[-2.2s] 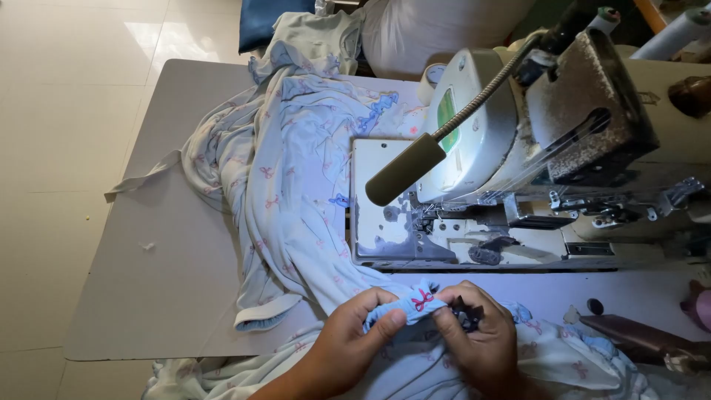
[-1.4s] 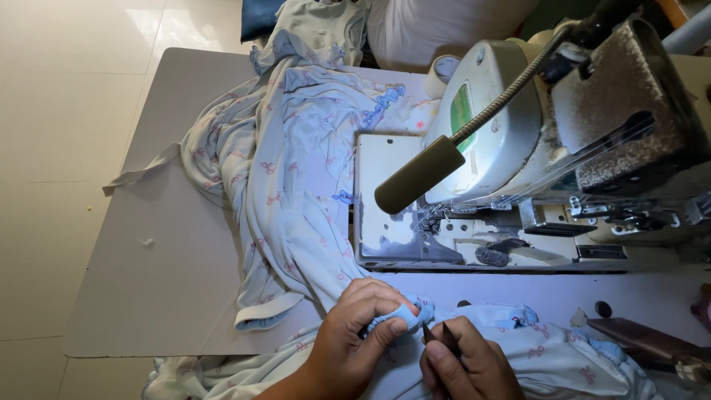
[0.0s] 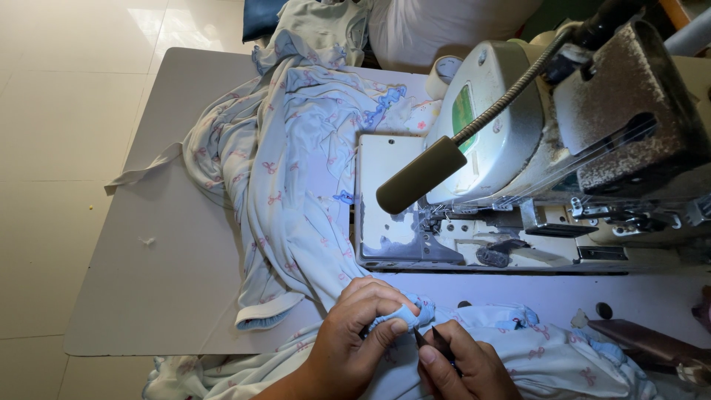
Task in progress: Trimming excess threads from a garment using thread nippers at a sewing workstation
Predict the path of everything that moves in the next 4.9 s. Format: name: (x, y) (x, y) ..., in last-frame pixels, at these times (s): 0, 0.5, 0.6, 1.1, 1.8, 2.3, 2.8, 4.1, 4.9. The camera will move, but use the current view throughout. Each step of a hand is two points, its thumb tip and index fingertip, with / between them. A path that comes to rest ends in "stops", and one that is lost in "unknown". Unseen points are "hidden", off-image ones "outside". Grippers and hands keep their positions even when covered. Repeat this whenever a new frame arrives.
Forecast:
black thread nippers: (437, 344) (437, 345) (437, 345) (436, 344) (437, 345) (436, 345) (437, 346) (428, 331) (428, 333)
right hand: (426, 350)/(428, 358) (427, 351)/(432, 358) (427, 350)/(432, 358) (426, 352)/(429, 357) (425, 350)/(427, 354) (425, 350)/(429, 355) (425, 351)/(426, 353) (423, 335)/(423, 323) (422, 336)/(422, 325)

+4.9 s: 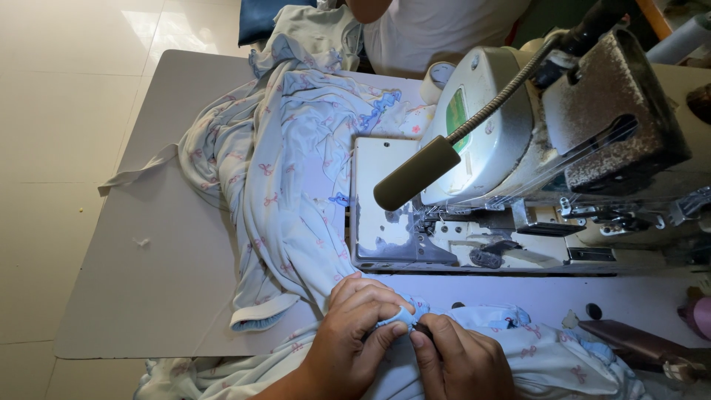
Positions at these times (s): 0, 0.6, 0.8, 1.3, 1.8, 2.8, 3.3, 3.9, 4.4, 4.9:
black thread nippers: (424, 332) (424, 332) (424, 332) (427, 333) (428, 335) (428, 336) (428, 335) (429, 335) (439, 330) (467, 317)
right hand: (418, 335)/(418, 325) (418, 335)/(418, 323) (418, 334)/(418, 324) (420, 335)/(420, 323) (421, 337)/(420, 325) (420, 338)/(420, 328) (421, 337)/(420, 326) (420, 337)/(419, 325) (427, 331)/(423, 327) (440, 313)/(431, 325)

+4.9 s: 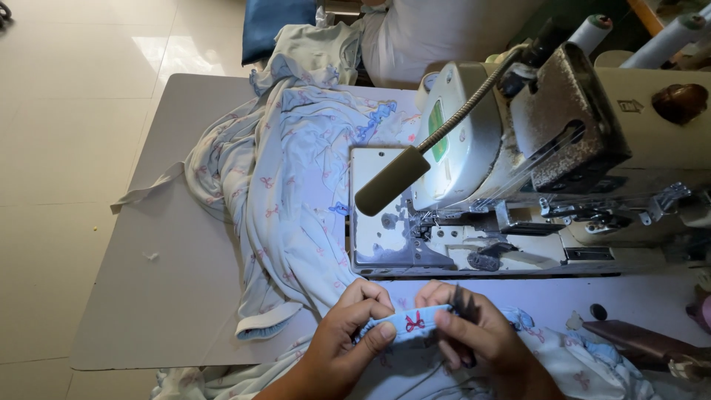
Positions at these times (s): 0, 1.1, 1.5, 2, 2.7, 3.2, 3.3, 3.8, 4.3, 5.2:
black thread nippers: (462, 317) (453, 308) (457, 326) (448, 346) (447, 343) (449, 343) (449, 343) (457, 336) (451, 342) (442, 340)
left hand: (391, 324)/(397, 330) (407, 346)/(413, 343) (405, 328)/(409, 331) (404, 329)/(407, 336) (406, 331)/(409, 335) (406, 331)/(410, 335) (405, 330)/(409, 335) (404, 332)/(405, 338) (406, 330)/(409, 336) (400, 324)/(405, 328)
right hand: (435, 314)/(428, 326) (422, 313)/(412, 296) (448, 323)/(436, 325) (437, 343)/(432, 346) (436, 339)/(433, 342) (438, 339)/(433, 341) (436, 339)/(432, 341) (431, 343)/(430, 316) (419, 334)/(418, 325) (424, 335)/(422, 334)

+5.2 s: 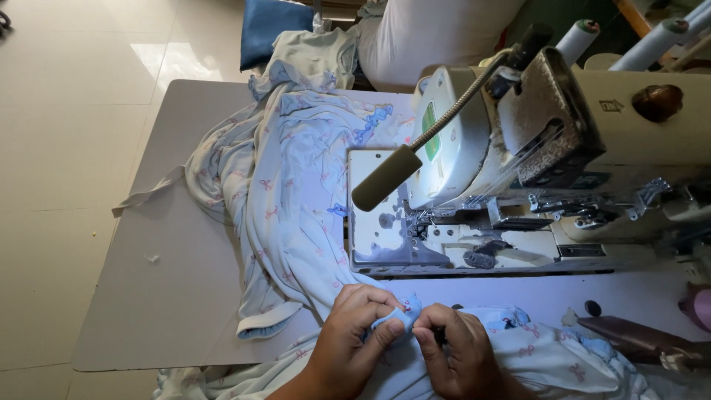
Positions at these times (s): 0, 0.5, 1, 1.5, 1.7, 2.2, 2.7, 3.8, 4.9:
black thread nippers: (440, 336) (450, 325) (447, 327) (457, 332) (453, 334) (448, 337) hidden (443, 345) (465, 312)
left hand: (398, 320)/(404, 324) (391, 315)/(400, 327) (394, 316)/(402, 329) (391, 315)/(397, 332) (389, 311)/(393, 328) (394, 317)/(399, 333) (404, 321)/(384, 344) (402, 338)/(398, 335) (388, 328)/(386, 338)
right hand: (423, 331)/(420, 330) (425, 312)/(411, 300) (430, 321)/(425, 326) (432, 330)/(416, 301) (430, 327)/(424, 330) (430, 333)/(424, 340) (434, 363)/(429, 366) (421, 330)/(434, 342) (442, 315)/(440, 329)

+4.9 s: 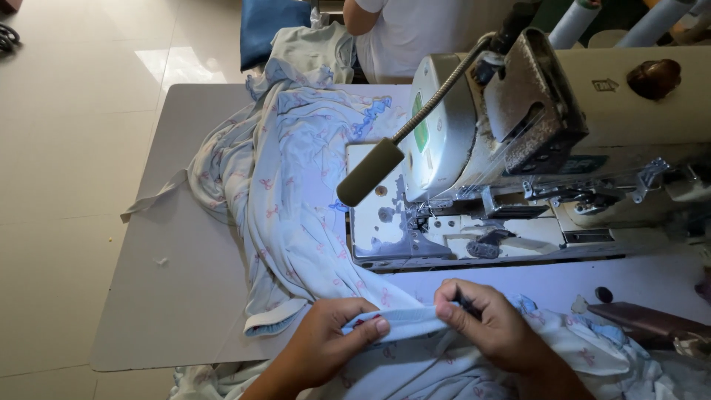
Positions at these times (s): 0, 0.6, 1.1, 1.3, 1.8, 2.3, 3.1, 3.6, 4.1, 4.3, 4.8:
black thread nippers: (463, 304) (445, 292) (441, 342) (441, 339) (441, 338) (442, 337) (449, 335) (444, 337) (458, 308) hidden hidden
left hand: (386, 322)/(385, 332) (402, 326)/(410, 323) (395, 320)/(408, 316) (395, 321)/(407, 321) (395, 323)/(404, 328) (394, 322)/(404, 327) (394, 322)/(407, 326) (396, 324)/(406, 323) (405, 331)/(405, 327) (404, 336)/(404, 330) (405, 341)/(398, 343)
right hand: (440, 308)/(439, 321) (420, 298)/(420, 272) (425, 342)/(425, 340) (424, 341)/(425, 342) (424, 342)/(430, 345) (425, 340)/(431, 346) (433, 335)/(434, 340) (416, 329)/(416, 320) (447, 293)/(447, 287) (454, 309)/(449, 318) (419, 352)/(418, 309)

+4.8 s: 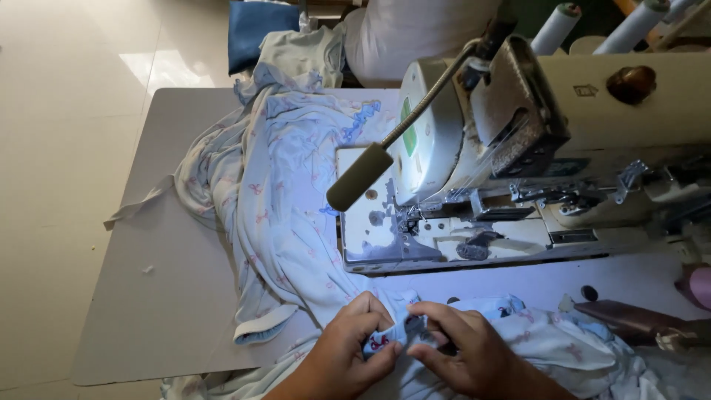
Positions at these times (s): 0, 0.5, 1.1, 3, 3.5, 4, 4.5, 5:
pale bow-print garment with blue band: (297, 260) (299, 260) (296, 260) (312, 266) (316, 264) (314, 268) (309, 265) (309, 262)
black thread nippers: hidden hidden hidden (469, 363) (475, 363) (481, 362) (484, 354) (483, 335)
right hand: (413, 353)/(411, 310) (430, 318)/(426, 323) (422, 341)/(415, 346) (463, 342)/(459, 337) (466, 338)/(462, 335) (472, 337)/(472, 336) (470, 343)/(473, 338) (463, 326)/(467, 319)

